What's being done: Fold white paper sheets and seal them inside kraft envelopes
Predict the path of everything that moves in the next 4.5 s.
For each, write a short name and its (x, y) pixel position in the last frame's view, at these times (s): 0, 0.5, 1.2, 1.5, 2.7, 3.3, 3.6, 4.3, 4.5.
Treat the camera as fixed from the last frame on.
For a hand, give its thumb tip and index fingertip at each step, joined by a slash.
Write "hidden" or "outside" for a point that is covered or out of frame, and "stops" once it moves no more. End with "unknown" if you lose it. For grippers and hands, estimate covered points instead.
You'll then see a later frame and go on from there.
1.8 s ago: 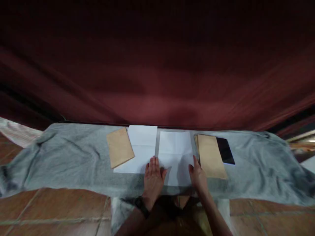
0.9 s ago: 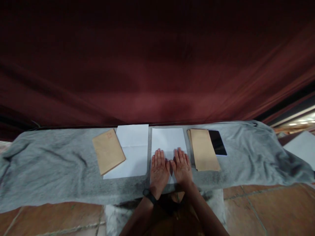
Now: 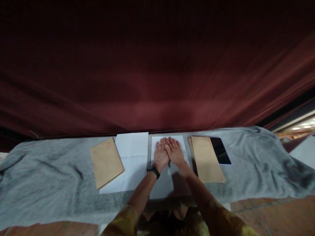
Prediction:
left hand: (168, 150)/(168, 140) (163, 146)/(156, 138) (162, 146)/(155, 139) (166, 155)/(163, 145) (163, 185)/(158, 171) (179, 178)/(175, 164) (179, 165)/(174, 154) (180, 152)/(179, 143) (180, 147)/(177, 138)
right hand: (167, 146)/(166, 140) (174, 143)/(179, 136) (171, 167)/(174, 156) (175, 168)/(179, 157) (167, 178)/(168, 166) (181, 179)/(182, 166) (179, 179)/(181, 166) stops

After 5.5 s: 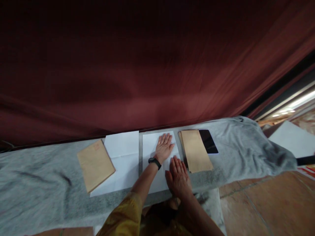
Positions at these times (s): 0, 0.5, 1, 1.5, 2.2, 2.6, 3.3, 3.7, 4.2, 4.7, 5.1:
white paper sheet: (161, 161) (161, 161) (161, 161) (161, 160) (162, 172) (161, 173) (159, 159) stops
left hand: (173, 144)/(172, 136) (165, 181)/(167, 169) (152, 193)/(157, 180) (145, 192)/(153, 183) (145, 208)/(151, 200) (139, 189)/(142, 174) (143, 173)/(139, 161) (144, 173)/(142, 163) (151, 172)/(152, 161) (160, 165)/(159, 155) (159, 166)/(159, 156)
right hand: (169, 172)/(171, 159) (171, 173)/(172, 160) (173, 178)/(171, 166) (178, 179)/(174, 170) (187, 186)/(180, 174) (185, 180)/(180, 172) (177, 164)/(180, 152) (178, 165)/(175, 155) (162, 170)/(160, 159) (167, 167)/(165, 157) (159, 160)/(157, 152)

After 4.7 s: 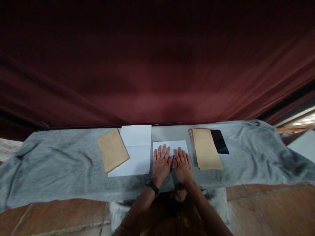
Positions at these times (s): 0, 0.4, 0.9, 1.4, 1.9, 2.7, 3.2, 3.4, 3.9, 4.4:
left hand: (170, 158)/(170, 148) (169, 159)/(169, 150) (170, 156)/(169, 146) (168, 152)/(166, 142) (165, 160)/(167, 150) (172, 150)/(172, 141) (171, 180)/(175, 169) stops
right hand: (176, 161)/(175, 151) (170, 153)/(167, 146) (176, 154)/(178, 144) (177, 153)/(178, 143) (168, 155)/(167, 146) (175, 172)/(170, 165) (179, 169)/(174, 164) stops

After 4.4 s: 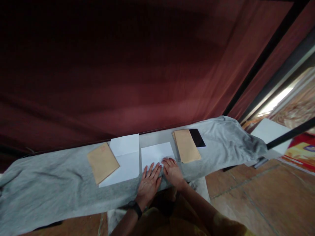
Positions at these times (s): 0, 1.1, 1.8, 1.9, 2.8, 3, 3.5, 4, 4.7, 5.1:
left hand: (159, 179)/(163, 168) (161, 179)/(162, 168) (161, 180)/(162, 168) (161, 179)/(162, 168) (161, 154)/(160, 147) (158, 156)/(156, 148) (155, 165)/(153, 154) (163, 159)/(160, 151) (157, 163)/(156, 154) (157, 163)/(156, 154)
right hand: (165, 168)/(161, 163) (163, 169)/(159, 164) (156, 156)/(154, 149) (156, 155)/(154, 148) (162, 176)/(158, 168) (164, 177)/(159, 168) (157, 161)/(155, 154) (166, 161)/(164, 153) (161, 160)/(160, 153) (157, 156)/(154, 152)

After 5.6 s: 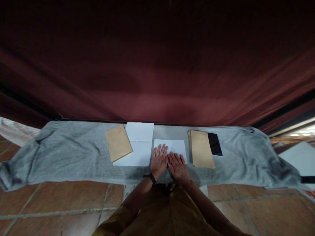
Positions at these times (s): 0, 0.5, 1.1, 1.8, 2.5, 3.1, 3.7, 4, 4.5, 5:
white paper sheet: (170, 151) (170, 151) (170, 151) (170, 151) (170, 151) (171, 152) (175, 146) (174, 152) (174, 153) (172, 153)
left hand: (165, 157)/(167, 148) (170, 151)/(171, 142) (164, 163)/(166, 153) (168, 155)/(166, 146) (162, 147)/(160, 140) (163, 141)/(162, 141) (166, 149)/(164, 145) (164, 150)/(161, 138) (162, 151)/(159, 138) (176, 155)/(175, 146)
right hand: (170, 166)/(168, 157) (170, 169)/(169, 159) (170, 166)/(170, 157) (174, 167)/(177, 157) (169, 166)/(169, 156) (169, 167)/(170, 155) (184, 150)/(177, 145) (181, 159)/(172, 161) (176, 153)/(175, 146) (176, 156)/(174, 146)

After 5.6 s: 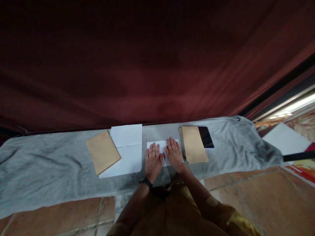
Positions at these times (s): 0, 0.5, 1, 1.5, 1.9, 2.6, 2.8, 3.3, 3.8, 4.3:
left hand: (161, 156)/(159, 146) (162, 155)/(158, 146) (158, 160)/(153, 150) (158, 170)/(153, 159) (170, 159)/(166, 149) (169, 168)/(170, 157) (170, 176)/(171, 163) (172, 181)/(172, 167) (171, 181)/(171, 167) (159, 174)/(154, 159)
right hand: (165, 149)/(167, 141) (168, 154)/(169, 145) (171, 159)/(172, 149) (170, 159)/(172, 149) (172, 159)/(172, 149) (172, 159)/(172, 149) (171, 159)/(170, 149) (166, 153)/(163, 145) (167, 167)/(167, 156) (171, 173)/(173, 160)

